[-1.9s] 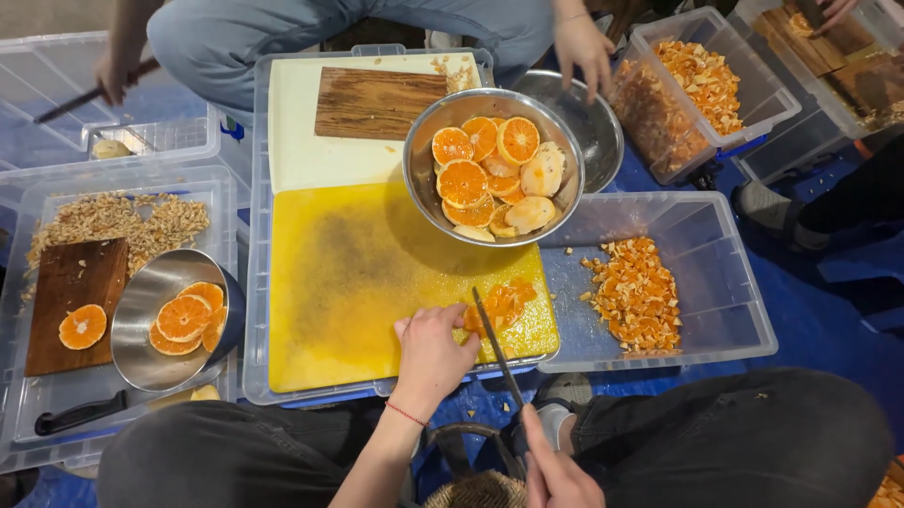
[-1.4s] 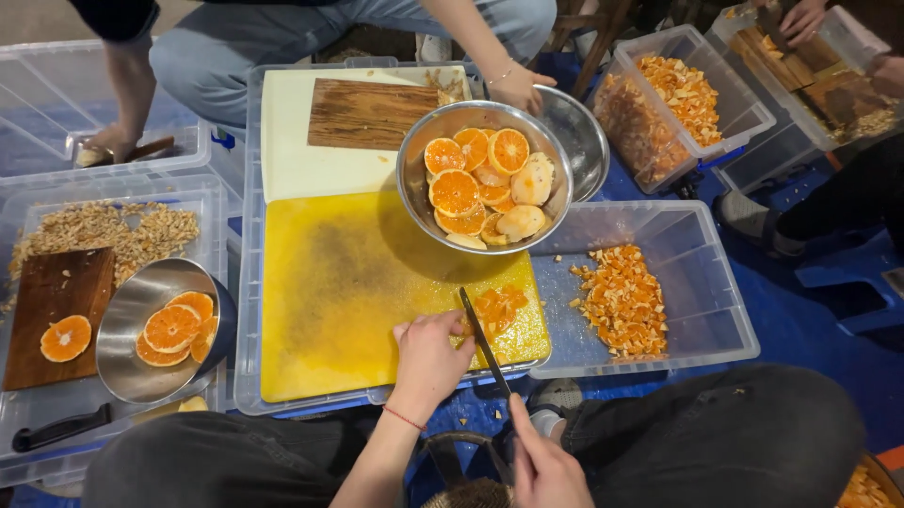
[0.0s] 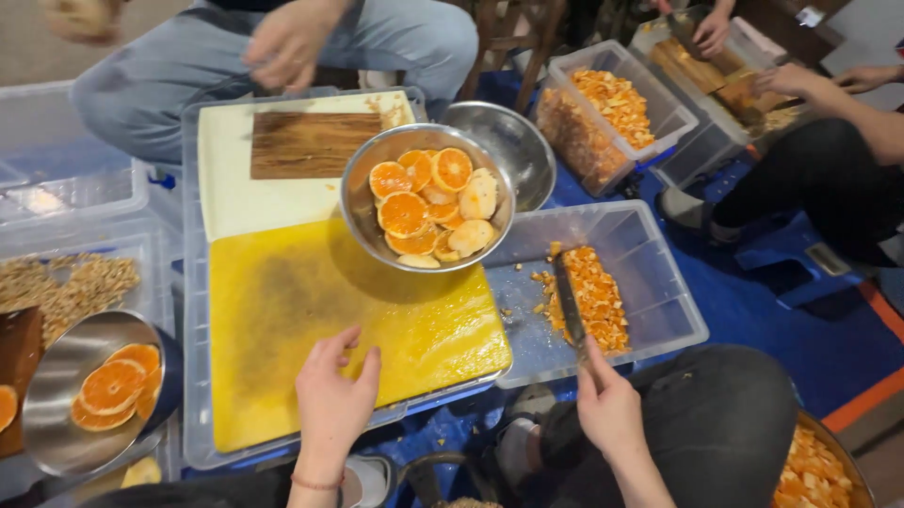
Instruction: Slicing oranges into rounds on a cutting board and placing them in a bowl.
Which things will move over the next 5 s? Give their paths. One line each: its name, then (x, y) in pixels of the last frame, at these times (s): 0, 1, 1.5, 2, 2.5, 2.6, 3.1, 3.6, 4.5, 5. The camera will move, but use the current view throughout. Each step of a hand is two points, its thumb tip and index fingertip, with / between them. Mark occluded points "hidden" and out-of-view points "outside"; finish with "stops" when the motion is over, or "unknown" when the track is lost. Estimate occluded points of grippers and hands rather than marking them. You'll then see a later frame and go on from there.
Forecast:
kitchen knife: (573, 317) (574, 320) (504, 326) (505, 321) (579, 300) (570, 304) (546, 311) (536, 313) (542, 322) (502, 369)
small steel bowl: (99, 392) (99, 392) (248, 290) (370, 206) (472, 136) (461, 134) (165, 335) (134, 377) stops
bunch of orange slices: (117, 387) (117, 387) (278, 300) (397, 235) (490, 185) (468, 196) (468, 196) (468, 196) hidden hidden
orange slice: hidden hidden hidden hidden hidden hidden hidden (445, 186) (464, 261) (446, 328)
left hand: (373, 357)/(358, 333) (304, 348)/(285, 335) unknown
right hand: (583, 377)/(588, 342) (605, 355)/(593, 343) (520, 382)/(523, 346) (538, 372)/(535, 344) (586, 360)/(590, 326) (577, 362)/(580, 329) (527, 358)/(531, 328) (547, 371)/(550, 334) (558, 388)/(559, 351) (548, 458)/(543, 415)

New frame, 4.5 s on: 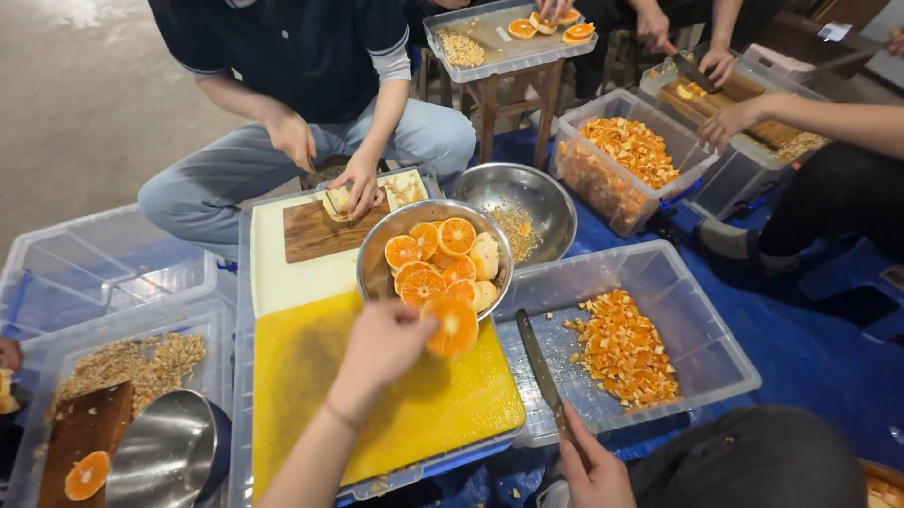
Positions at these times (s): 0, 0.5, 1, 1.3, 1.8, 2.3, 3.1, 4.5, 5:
kitchen knife: (545, 381) (508, 433) (472, 409) (458, 422) (454, 428) (525, 422) (509, 404) (479, 405) (484, 418)
orange slice: (449, 326) (444, 393) (441, 390) (441, 392) (447, 386) (474, 382) (462, 375) stops
left hand: (429, 325)/(418, 345) (439, 417)/(424, 373) (436, 422)/(415, 370) (430, 423)/(418, 383) (422, 412)/(421, 394) (457, 419)/(450, 367) (459, 398)/(451, 353) (458, 399)/(449, 367) (445, 405)/(440, 368)
right hand: (565, 455)/(566, 412) outside/(551, 486) (513, 506)/(499, 457) outside/(483, 466) outside/(479, 477) outside/(554, 469) (552, 501)/(538, 441) outside/(504, 444) outside/(512, 474)

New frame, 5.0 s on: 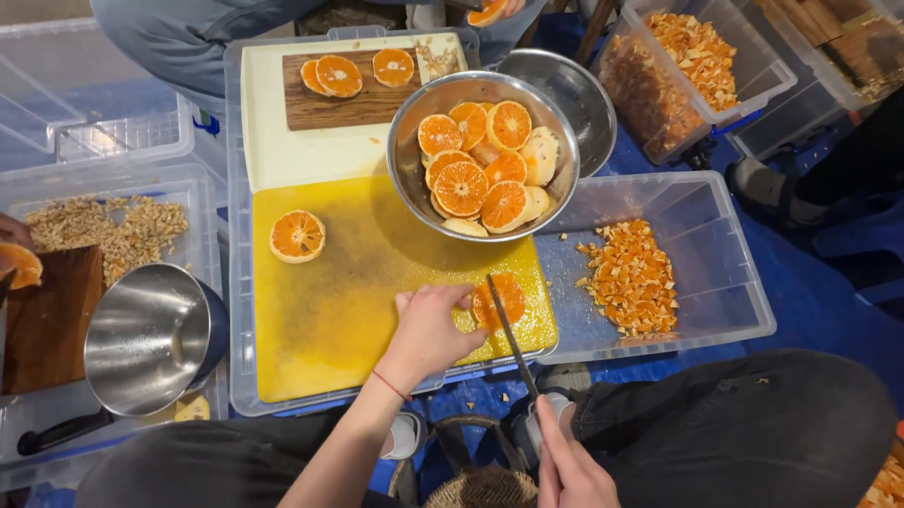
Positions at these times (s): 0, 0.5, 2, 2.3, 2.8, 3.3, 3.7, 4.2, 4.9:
kitchen knife: (516, 349) (489, 313) (561, 327) (557, 334) (496, 313) (485, 322) (482, 332) (571, 344) (524, 343)
orange slice: (460, 188) (460, 188) (531, 275) (490, 302) (476, 308) (475, 305) (481, 303) (508, 294) (501, 307)
left hand: (480, 332)/(476, 293) (480, 327)/(475, 308) (515, 273)/(487, 291) (480, 311)/(450, 271) (484, 334)/(468, 284) (475, 335)/(455, 287) (468, 331)/(460, 306) (527, 316)/(493, 273) (510, 327)/(495, 285)
right hand: (549, 457)/(543, 408) (517, 420)/(514, 363) (572, 381)/(576, 352) (581, 429)/(583, 386) (527, 408)/(519, 351) (517, 419)/(510, 365) (515, 430)/(506, 374) (597, 443)/(598, 391) (556, 445)/(549, 387)

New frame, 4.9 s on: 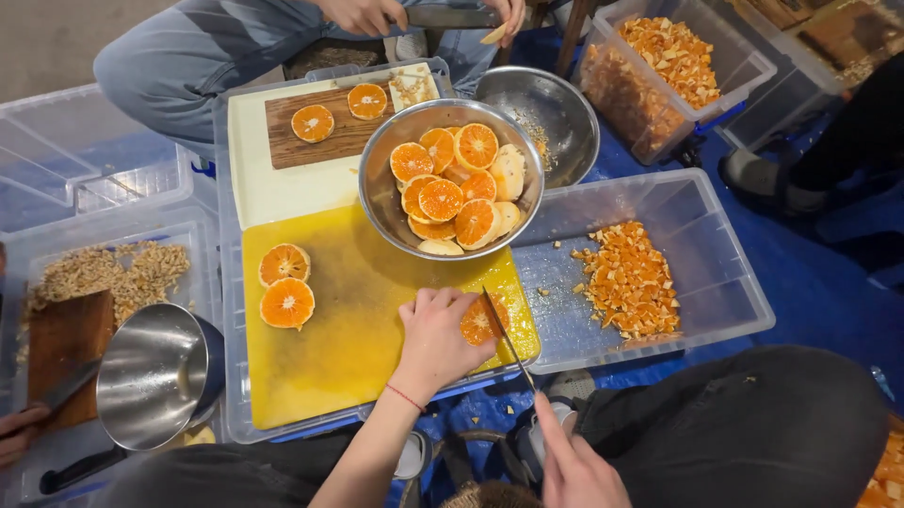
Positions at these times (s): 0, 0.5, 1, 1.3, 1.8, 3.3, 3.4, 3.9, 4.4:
kitchen knife: (514, 353) (500, 339) (501, 352) (502, 351) (462, 358) (526, 362) (516, 372) (509, 368) (502, 358)
orange end slice: (287, 303) (287, 303) (287, 303) (287, 303) (287, 303) (470, 323) (467, 325) (473, 318) (474, 319)
left hand: (494, 338)/(478, 297) (485, 343)/(473, 302) (476, 343)/(470, 311) (475, 340)/(473, 308) (423, 345)/(409, 312) (485, 338)/(460, 308) (484, 338)/(461, 309) (472, 339)/(458, 312) (460, 338)/(459, 325)
right hand: (551, 455)/(540, 396) (537, 438)/(526, 381) (545, 457)/(532, 402) (544, 461)/(530, 403) (514, 452)/(503, 399) (563, 466)/(555, 418) (564, 471)/(549, 429) (554, 472)/(539, 424) (548, 463)/(533, 413)

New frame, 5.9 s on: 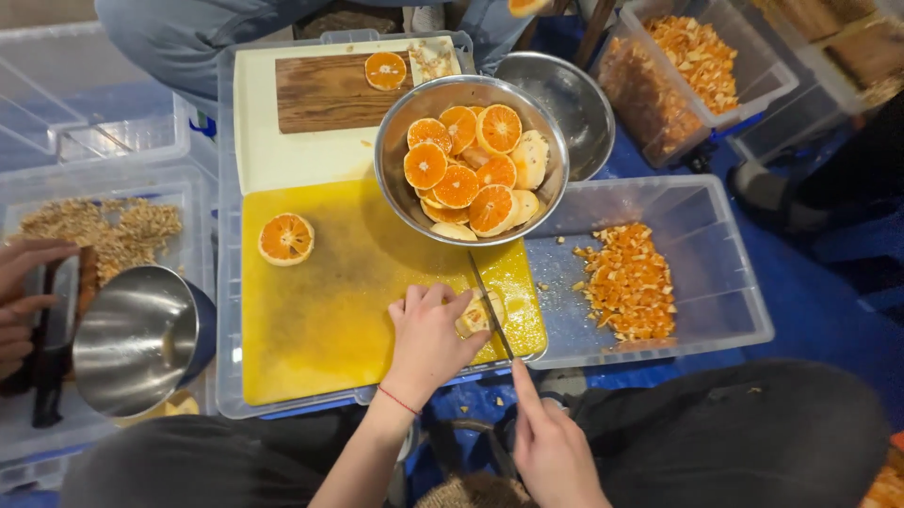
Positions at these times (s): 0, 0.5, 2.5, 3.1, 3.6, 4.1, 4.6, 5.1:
kitchen knife: (496, 319) (492, 329) (559, 333) (539, 340) (512, 341) (521, 351) (522, 361) (508, 334)
thick orange slice: (285, 238) (285, 238) (385, 263) (448, 306) (480, 318) (486, 314) (488, 312) (492, 307)
left hand: (485, 332)/(473, 293) (472, 331)/(469, 312) (411, 285)/(392, 247) (444, 327)/(425, 280) (488, 341)/(468, 293) (487, 334)/(470, 295) (473, 331)/(463, 325) (464, 321)/(470, 302)
right hand: (528, 427)/(520, 369) (526, 427)/(515, 372) (582, 419)/(580, 372) (572, 427)/(568, 376) (550, 436)/(539, 390) (558, 451)/(550, 406) (549, 465)/(541, 418) (534, 439)/(536, 385)

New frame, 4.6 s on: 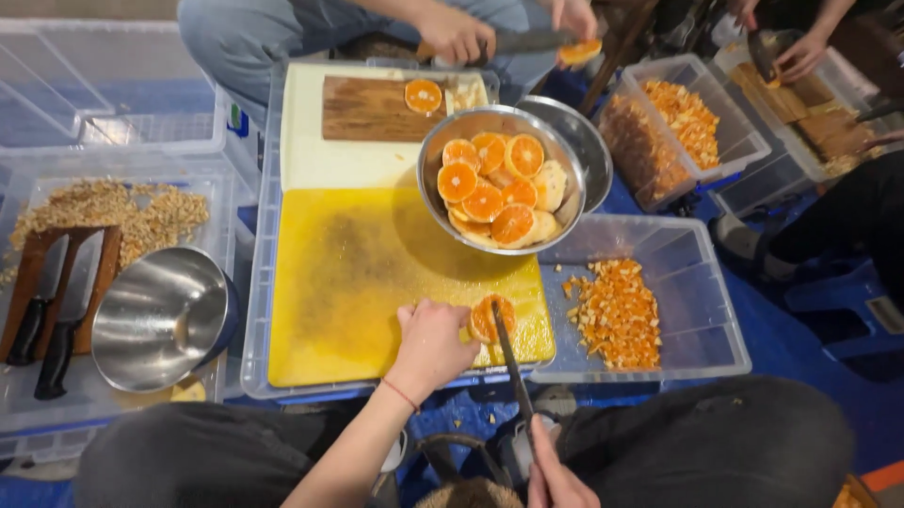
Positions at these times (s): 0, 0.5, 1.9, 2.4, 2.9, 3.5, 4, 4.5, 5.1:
kitchen knife: (516, 373) (505, 345) (528, 362) (528, 338) (503, 337) (603, 336) (585, 346) (525, 379) (497, 338)
thick orange slice: (492, 319) (492, 315) (512, 325) (513, 326) (512, 320) hidden hidden hidden hidden
pale orange end slice: hidden hidden hidden hidden hidden (466, 182) (498, 261) (483, 324) (483, 317)
left hand: (473, 339)/(463, 333) (466, 329)/(472, 312) (510, 350)/(497, 304) (501, 351)/(489, 311) (496, 345)/(491, 319) (464, 188)/(445, 191) (490, 254)/(479, 252) (487, 337)/(482, 306) (481, 333)/(476, 313)
right hand: (536, 474)/(531, 427) (525, 446)/(529, 393) (557, 462)/(552, 414) (547, 436)/(546, 385) (528, 436)/(526, 383) (606, 409)/(614, 367) (589, 421)/(596, 380) (558, 477)/(560, 433) (522, 436)/(517, 381)

